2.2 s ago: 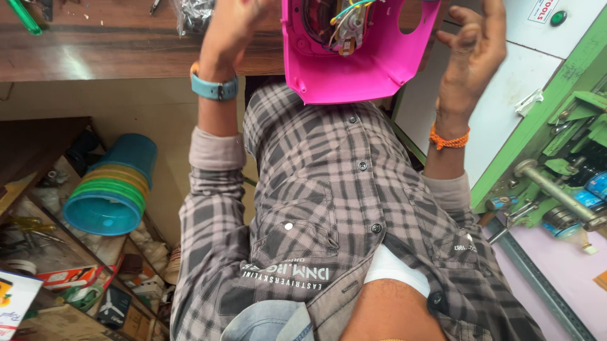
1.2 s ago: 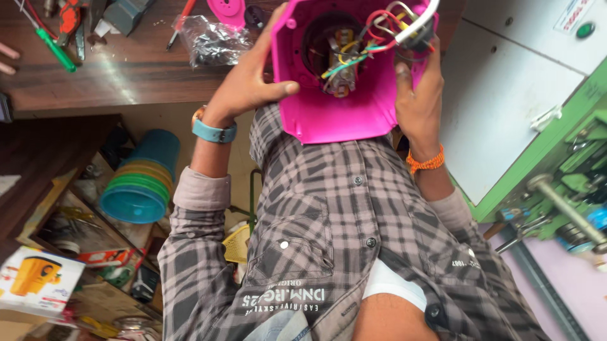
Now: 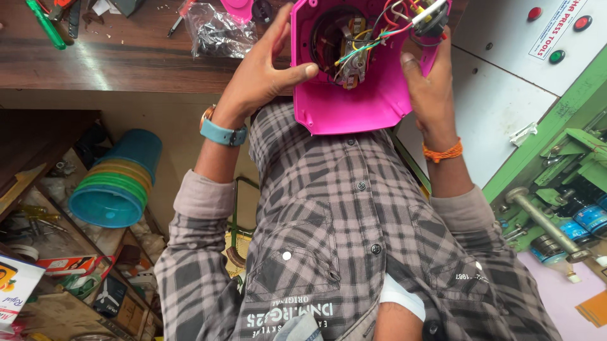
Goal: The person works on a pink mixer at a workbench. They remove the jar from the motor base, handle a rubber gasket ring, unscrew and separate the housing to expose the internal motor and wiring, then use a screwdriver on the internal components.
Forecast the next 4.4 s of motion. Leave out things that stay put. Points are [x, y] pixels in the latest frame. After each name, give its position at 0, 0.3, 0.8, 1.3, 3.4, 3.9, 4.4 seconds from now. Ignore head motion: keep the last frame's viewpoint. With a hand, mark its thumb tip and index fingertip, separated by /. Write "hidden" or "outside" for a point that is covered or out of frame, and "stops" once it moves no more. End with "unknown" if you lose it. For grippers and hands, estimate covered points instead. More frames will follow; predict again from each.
pink mixer motor housing: [362, 59] [359, 58] [367, 42] [375, 39] [357, 81] stops
left hand: [315, 73]/[287, 0] [297, 40]/outside [300, 29]/outside [317, 23]/outside unknown
right hand: [405, 56]/[435, 15] [410, 48]/[452, 5] [423, 58]/[444, 17] [432, 37]/[450, 4] [422, 106]/[422, 94] [428, 108]/[426, 97] [429, 107]/[428, 97]

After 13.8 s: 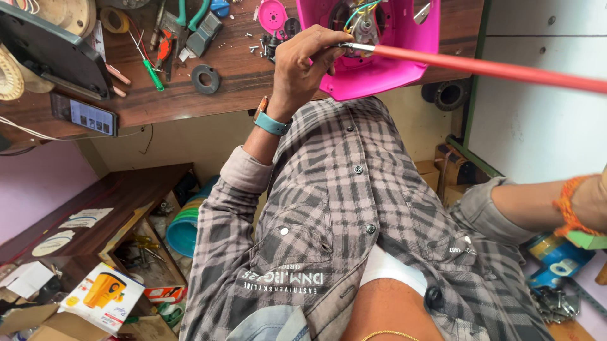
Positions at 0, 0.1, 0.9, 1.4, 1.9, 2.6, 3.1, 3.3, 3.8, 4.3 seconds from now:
long red screwdriver: [493, 68] [504, 88] hidden hidden hidden outside outside outside outside [423, 8]
right hand: [586, 48]/outside [590, 42]/outside [605, 10]/outside outside outside outside [507, 4]/outside [462, 25]/outside [438, 28]/outside [418, 45]/outside

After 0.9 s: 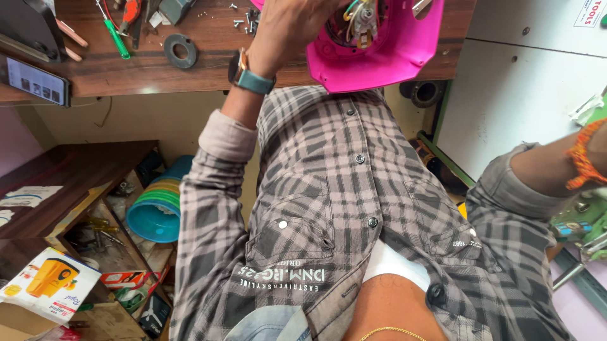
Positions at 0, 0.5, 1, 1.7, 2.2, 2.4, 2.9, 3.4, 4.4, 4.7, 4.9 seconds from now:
pink mixer motor housing: [372, 36] [372, 36] [372, 36] [372, 36] [372, 36] [372, 36] [372, 36] [372, 36] [329, 31] [327, 33] [326, 35]
long red screwdriver: hidden hidden hidden outside outside outside outside [420, 7] [348, 23] [359, 25] [353, 32]
right hand: [575, 30]/[598, 20] [577, 5]/outside outside outside [491, 12]/outside [448, 28]/outside [428, 29]/outside [410, 45]/outside [356, 66]/[373, 10] [377, 63]/[388, 3] [373, 64]/[383, 9]

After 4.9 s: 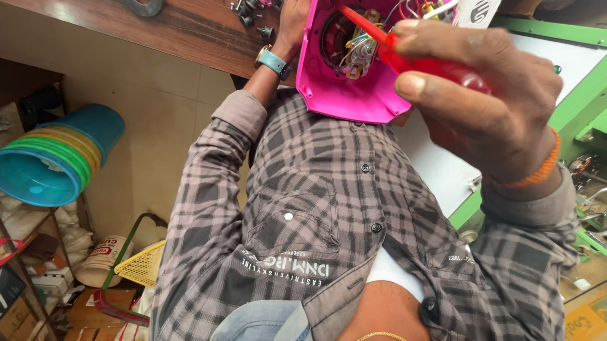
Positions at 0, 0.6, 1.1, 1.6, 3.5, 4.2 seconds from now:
pink mixer motor housing: [363, 48] [372, 53] [381, 48] [383, 51] [399, 46] [405, 42]
long red screwdriver: [398, 52] [433, 35] [456, 14] [494, 10] hidden [477, 11]
right hand: [396, 88]/[445, 46] [444, 91]/[482, 58] [469, 63]/[518, 12] [487, 53]/[551, 4] unknown

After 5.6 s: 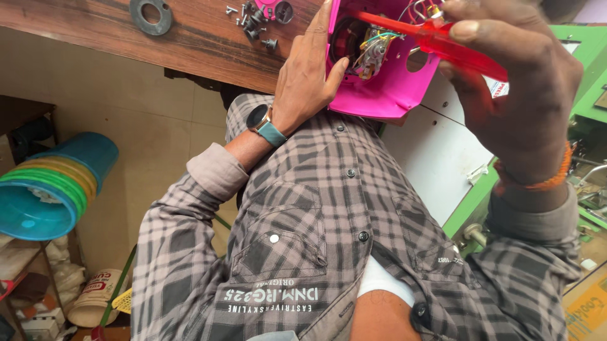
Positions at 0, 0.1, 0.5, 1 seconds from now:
long red screwdriver: [436, 40] [457, 20] [456, 11] [462, 22]
right hand: [474, 41]/[519, 8] [465, 46]/[504, 13] [472, 39]/outside [451, 61]/[511, 13]

